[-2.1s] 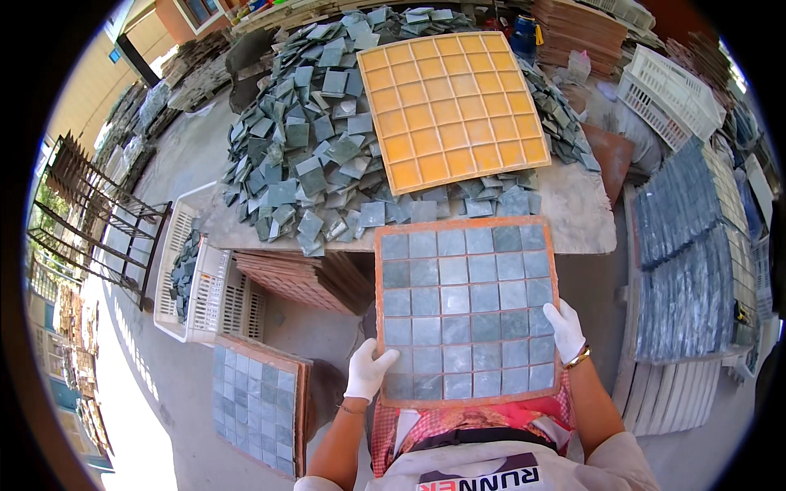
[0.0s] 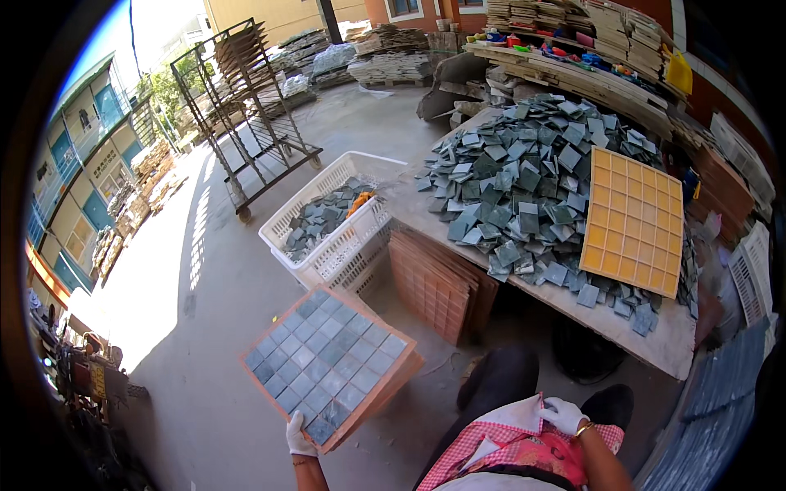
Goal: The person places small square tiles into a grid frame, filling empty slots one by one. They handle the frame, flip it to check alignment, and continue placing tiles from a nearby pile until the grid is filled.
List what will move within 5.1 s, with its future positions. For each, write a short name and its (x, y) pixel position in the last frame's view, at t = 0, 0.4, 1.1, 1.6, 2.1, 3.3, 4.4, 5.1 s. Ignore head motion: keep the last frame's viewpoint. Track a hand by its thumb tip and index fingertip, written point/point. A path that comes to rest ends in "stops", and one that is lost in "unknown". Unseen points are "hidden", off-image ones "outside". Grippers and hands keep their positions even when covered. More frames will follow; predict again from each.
orange frame filled with tiles: (327, 365) (328, 365) (332, 361) (327, 372) (347, 347) stops
left hand: (298, 413)/(298, 403) (287, 403)/(298, 405) (329, 321)/(318, 309) (311, 303)/(303, 307) (466, 328)/(466, 314) (481, 373)/(473, 364) (473, 280)/(474, 283) (502, 345)/(509, 345)
right hand: (537, 412)/(544, 404) (541, 418)/(548, 408) (543, 424)/(547, 418) (542, 426)/(546, 424) (605, 360)/(618, 336) (616, 357)/(626, 345) (599, 346)/(608, 326) (654, 289)/(638, 291)

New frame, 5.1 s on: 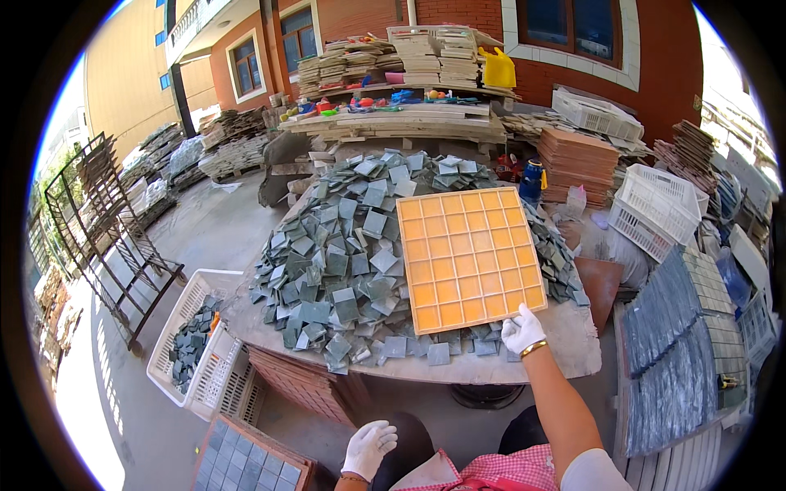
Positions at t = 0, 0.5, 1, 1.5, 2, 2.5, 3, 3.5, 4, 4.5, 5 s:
yellow grid frame: (469, 258) (481, 321) (478, 443) (468, 424) (463, 418) stops
left hand: (372, 429)/(381, 426) (370, 420)/(396, 414) (406, 484)/(410, 473) (363, 405)/(327, 380) (346, 342)/(317, 328) (341, 340)/(324, 331) (360, 332)/(338, 321) (383, 335)/(384, 329) (440, 338)/(442, 327) (423, 348)/(412, 327) (467, 419)/(467, 388)
right hand: (519, 304)/(502, 313) (526, 393)/(522, 400) (566, 482)/(547, 479) (543, 443)/(552, 450) (407, 320)/(401, 277) (389, 320)/(372, 291) (386, 314)/(368, 292) (425, 334)/(407, 320) (444, 338)/(443, 314) (439, 345)/(439, 325) (476, 437)/(472, 414)

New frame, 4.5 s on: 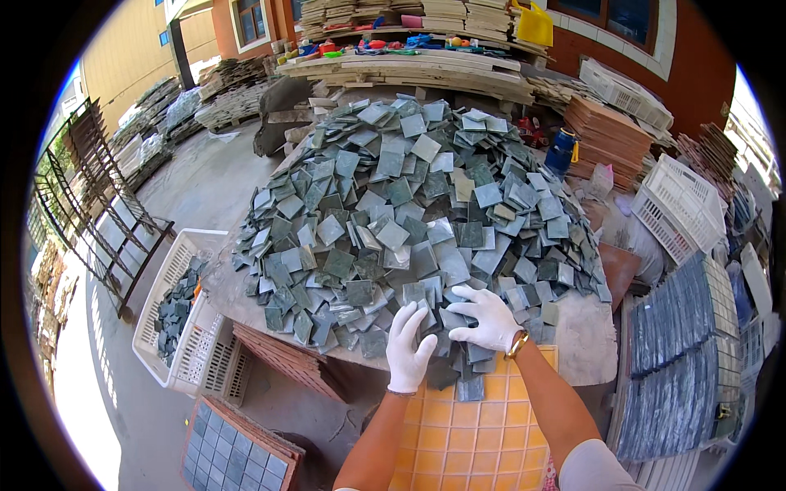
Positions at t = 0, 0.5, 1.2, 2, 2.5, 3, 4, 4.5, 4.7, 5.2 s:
near-black square tile: hidden hidden hidden hidden (526, 389) (534, 475) (532, 481) stops
left hand: (435, 337)/(423, 310) (478, 429)/(480, 390) (440, 361)/(436, 335) (471, 473)/(461, 436) (418, 443)/(413, 414) (398, 437)/(385, 404) (452, 463)/(443, 430) (448, 458)/(443, 437) (460, 391)/(448, 363) (461, 356)/(458, 346)
right hand: (453, 335)/(454, 309) (484, 445)/(481, 416) (458, 361)/(467, 322) (507, 399)/(514, 379) (527, 387)/(526, 371) (534, 473)/(532, 464) (497, 434)/(495, 402) (464, 426)/(476, 407) (483, 431)/(487, 421) (528, 426)/(526, 412)

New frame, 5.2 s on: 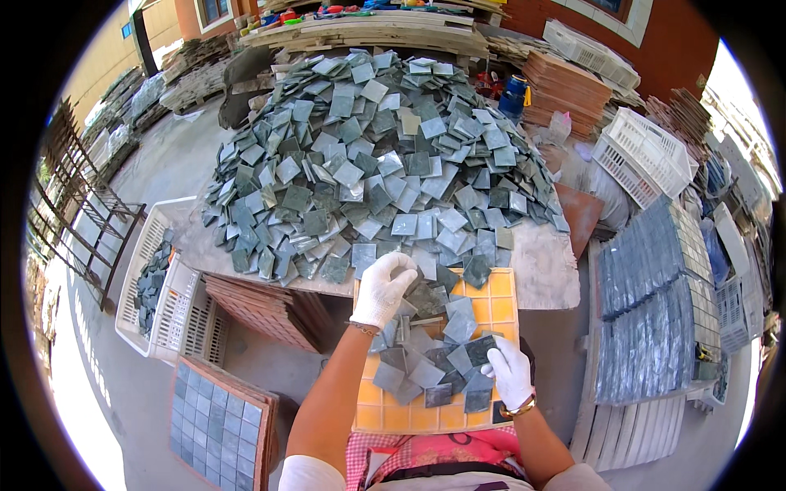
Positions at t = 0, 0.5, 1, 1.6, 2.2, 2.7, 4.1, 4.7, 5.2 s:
dark grey square tile: (400, 273) (395, 269) (366, 399) (373, 400) (359, 416) (345, 419) (365, 417) stops
dark green square tile: hidden hidden (459, 359) (462, 353) (385, 417) (371, 415) hidden hidden hidden
blue-grey square tile: hidden hidden hidden hidden hidden hidden hidden (467, 408) (447, 416)
left hand: (413, 277)/(411, 268) (401, 275)/(397, 260) (358, 393)/(357, 386) (372, 416)/(368, 386) (361, 430)/(352, 404) (349, 435)/(336, 409) (419, 435)/(420, 406) (436, 413)/(437, 387) (441, 398)/(441, 374)
right hand: (491, 351)/(488, 337) (481, 341)/(476, 324) (447, 285)/(452, 274) (474, 348)/(467, 339) (396, 413)/(390, 404) (381, 424)/(378, 411) (461, 413)/(461, 397) (464, 419)/(471, 397) (448, 428)/(451, 410)

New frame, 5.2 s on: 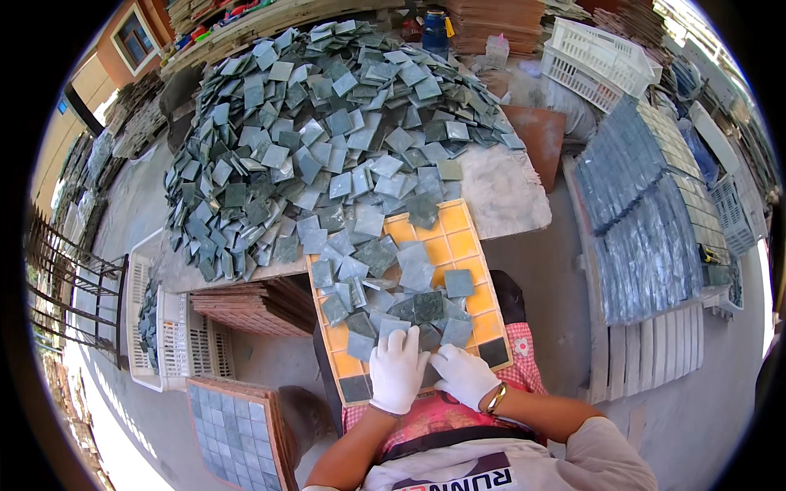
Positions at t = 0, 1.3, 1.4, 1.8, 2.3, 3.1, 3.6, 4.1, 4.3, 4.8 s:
green marbled square tile: hidden hidden hidden hidden (450, 272) (484, 322) stops
blue-green square tile: hidden hidden hidden hidden hidden (450, 275) (450, 275) (451, 277) (469, 282) (476, 298)
left hand: (423, 354)/(414, 328) (428, 363)/(415, 338) (428, 366)/(416, 341) (421, 331)/(414, 304) (418, 317)/(409, 289) (463, 357)/(456, 323) (456, 353)/(453, 328) (446, 322)/(432, 288) (443, 323)/(433, 291) (445, 327)/(451, 299)
right hand: (440, 384)/(438, 364) (470, 370)/(464, 352) (471, 367)/(466, 345) (435, 308)/(415, 277) (451, 272)/(454, 240) (490, 321)/(482, 310) (483, 320)/(479, 296) (458, 280)/(461, 265) (480, 296)/(479, 283) (484, 304)/(483, 287)

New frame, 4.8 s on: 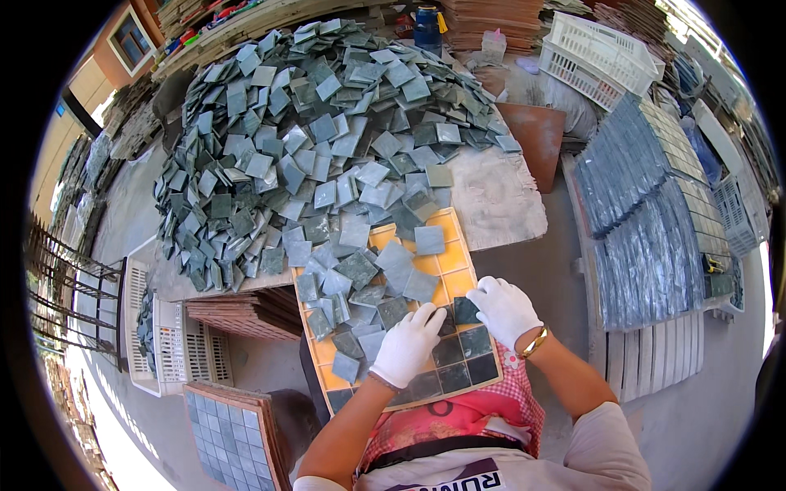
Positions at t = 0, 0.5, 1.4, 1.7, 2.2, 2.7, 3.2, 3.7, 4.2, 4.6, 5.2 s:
white-veined green square tile: hidden hidden hidden hidden hidden hidden hidden (388, 343) (388, 373) (389, 377) (395, 364)
left hand: (435, 340)/(441, 312) (434, 343)/(429, 312) (390, 355)/(375, 326) (389, 357)/(379, 326) (365, 350)/(342, 327) (360, 391)/(340, 370) (359, 385)/(337, 363) (366, 384)/(332, 355) (372, 382)/(371, 389) (376, 383)/(379, 378) (369, 375)/(343, 350)
right hand: (476, 316)/(474, 299) (475, 329)/(456, 307) (414, 334)/(410, 307) (431, 370)/(422, 346) (401, 363)/(392, 345) (382, 292)/(353, 263) (390, 368)/(367, 359) (399, 340)/(390, 328) (385, 383)/(364, 357) (394, 370)/(384, 363) (403, 355)/(399, 347)

